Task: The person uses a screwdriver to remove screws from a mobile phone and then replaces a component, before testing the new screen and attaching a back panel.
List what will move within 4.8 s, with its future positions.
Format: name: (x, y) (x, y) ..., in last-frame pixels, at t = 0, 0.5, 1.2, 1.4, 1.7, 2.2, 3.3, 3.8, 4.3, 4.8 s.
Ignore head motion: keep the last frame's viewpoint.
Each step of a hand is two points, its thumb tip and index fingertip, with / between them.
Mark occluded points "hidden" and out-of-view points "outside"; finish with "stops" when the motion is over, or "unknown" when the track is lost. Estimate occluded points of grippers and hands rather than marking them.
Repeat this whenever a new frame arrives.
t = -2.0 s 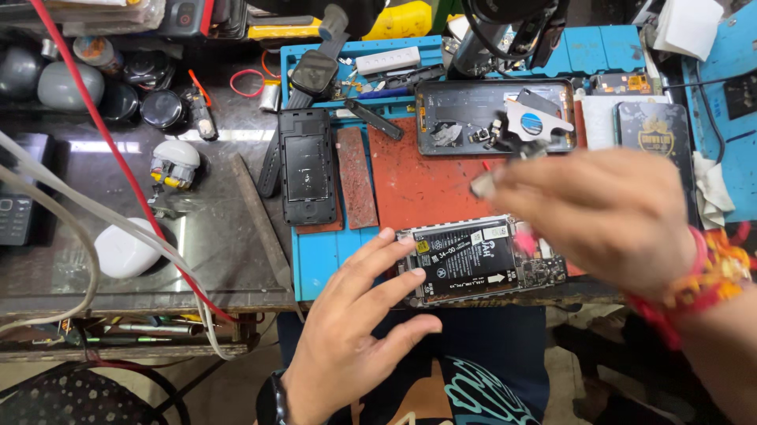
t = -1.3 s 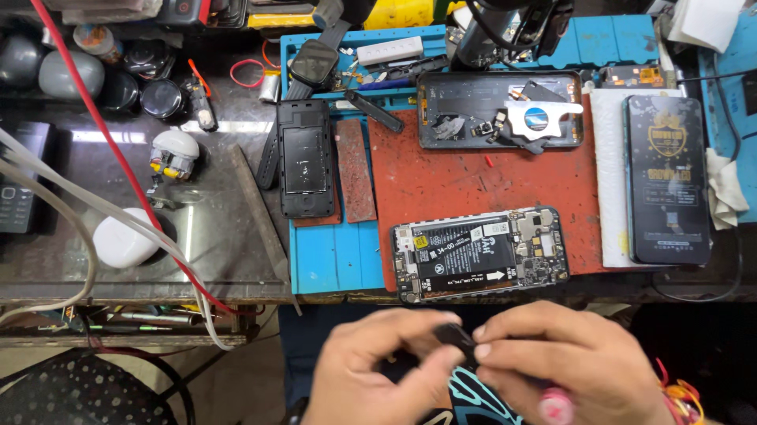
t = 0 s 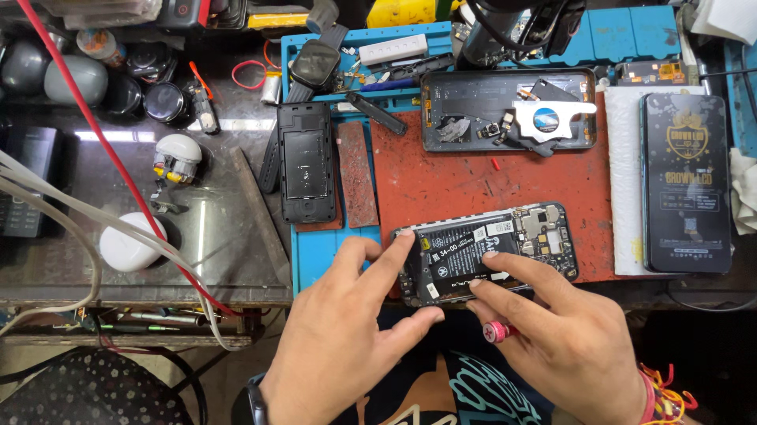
red precision screwdriver: (499, 331) (501, 330) (503, 333) (506, 334) (507, 334) (510, 333) (516, 333) (516, 335) (631, 306) (684, 245)
left hand: (434, 318)/(403, 238) (422, 313)/(419, 272) (419, 320)/(418, 276) (418, 320)/(416, 277) (416, 319)/(406, 274) (419, 316)/(403, 278) (405, 321)/(413, 281) (408, 318)/(421, 282) (423, 318)/(421, 284) (425, 317)/(420, 287)
right hand: (477, 314)/(478, 287) (476, 313)/(482, 284) (475, 308)/(481, 284) (475, 308)/(480, 284) (475, 308)/(481, 284) (480, 307)/(484, 284) (480, 300)/(486, 281) (484, 303)/(487, 282) (603, 297)/(565, 279) (733, 194)/(676, 221)

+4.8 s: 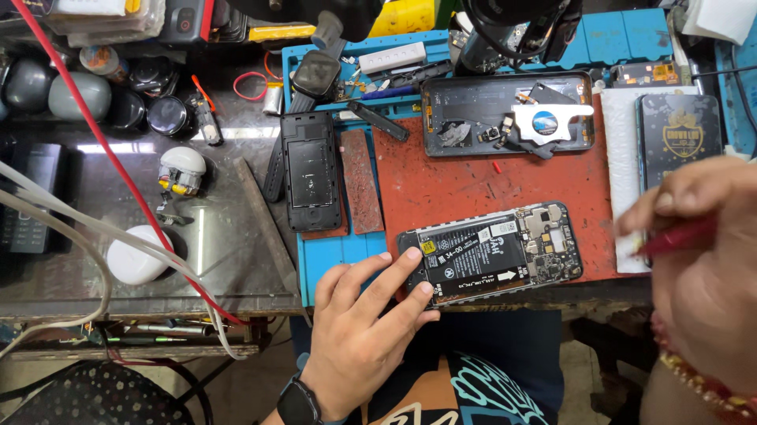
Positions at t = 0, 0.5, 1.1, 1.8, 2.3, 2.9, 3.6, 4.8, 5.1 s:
red precision screwdriver: (677, 238) (619, 251) (604, 305) (600, 305) (638, 301) (632, 319) (645, 344) (536, 144) (548, 148)
left hand: (430, 316)/(424, 287) (430, 314)/(423, 283) (433, 311)/(422, 281) (434, 310)/(424, 283) (435, 310)/(424, 281) (427, 310)/(371, 253) (431, 314)/(417, 267) (428, 318)/(415, 274) (435, 322)/(413, 272)
right hand: (721, 189)/(668, 215) (568, 251)/(573, 225) (560, 306)/(541, 253) (573, 306)/(531, 243) (637, 281)/(571, 237) (615, 311)/(568, 258) (709, 292)/(623, 317) (514, 145)/(535, 121) (531, 152)/(553, 133)

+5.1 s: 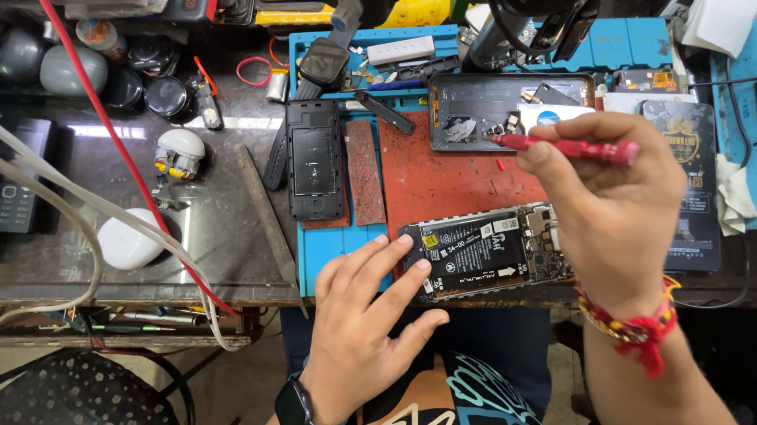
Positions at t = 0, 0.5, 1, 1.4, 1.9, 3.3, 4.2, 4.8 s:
red precision screwdriver: (558, 148) (533, 254) (534, 273) (530, 281) (530, 286) (606, 282) outside (731, 146)
smartphone with Crown LCD screen film: (690, 185) (690, 185) (690, 185) (690, 185) (690, 185) (690, 185) (679, 187) (674, 177)
left hand: (440, 314)/(421, 264) (433, 286)/(420, 256) (426, 290)/(422, 273) (426, 287)/(425, 274) (426, 286)/(425, 274) (434, 318)/(404, 268) (479, 327)/(450, 269) (247, 104)/(248, 90)
right hand: (542, 150)/(564, 133) (540, 255)/(545, 224) (526, 276)/(539, 250) (520, 284)/(536, 255) (513, 289)/(537, 260) (589, 276)/(600, 249) (674, 190)/(696, 184) (668, 179)/(659, 172)

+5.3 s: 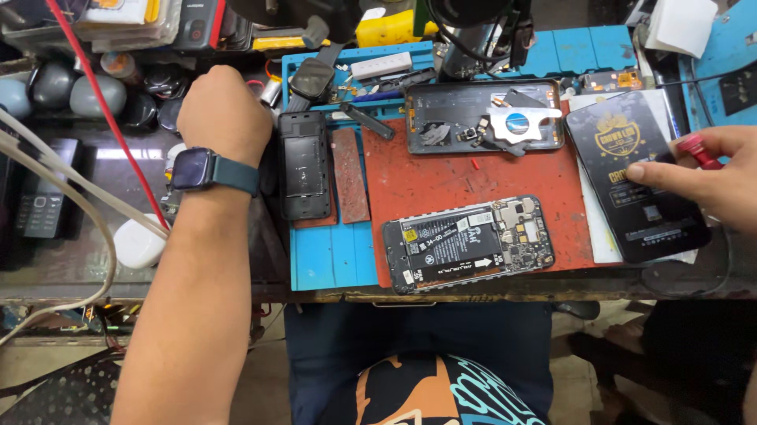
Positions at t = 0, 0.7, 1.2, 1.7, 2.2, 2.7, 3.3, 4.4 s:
red precision screwdriver: (700, 153) (541, 167) stops
smartphone with Crown LCD screen film: (636, 177) (646, 176) (646, 176) (643, 178) (654, 176) (642, 405) (587, 318) (473, 265)
pink-red rubber band: (254, 85) (477, 242) (633, 341) (712, 173) (720, 169) (664, 353) (674, 319) (586, 333)
left hand: (246, 98)/(240, 98) (464, 241)/(459, 236) (523, 301)/(522, 280) (573, 382)/(604, 330) (600, 391)/(612, 304) outside/(591, 355) (546, 388)/(590, 350) (446, 334)/(525, 289)
right hand: (636, 175)/(660, 167) (503, 237)/(487, 184) (636, 355)/(612, 351) (636, 212)/(718, 168) (660, 201)/(682, 168) (677, 410)/(655, 367) (648, 355)/(620, 258) (659, 365)/(625, 363)

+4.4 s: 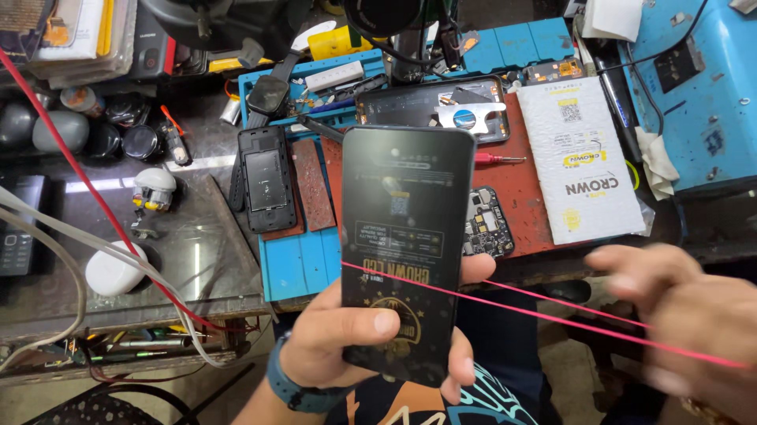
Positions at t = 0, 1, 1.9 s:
smartphone with Crown LCD screen film: (402, 254) (509, 372) (496, 358)
pink-red rubber band: (544, 313) (554, 356) (498, 367)
left hand: (391, 325)/(476, 275) (435, 419)/(521, 366) (409, 376)/(447, 374)
right hand: (610, 337)/(582, 338) (563, 417)/(544, 301) (534, 388)/(519, 346)

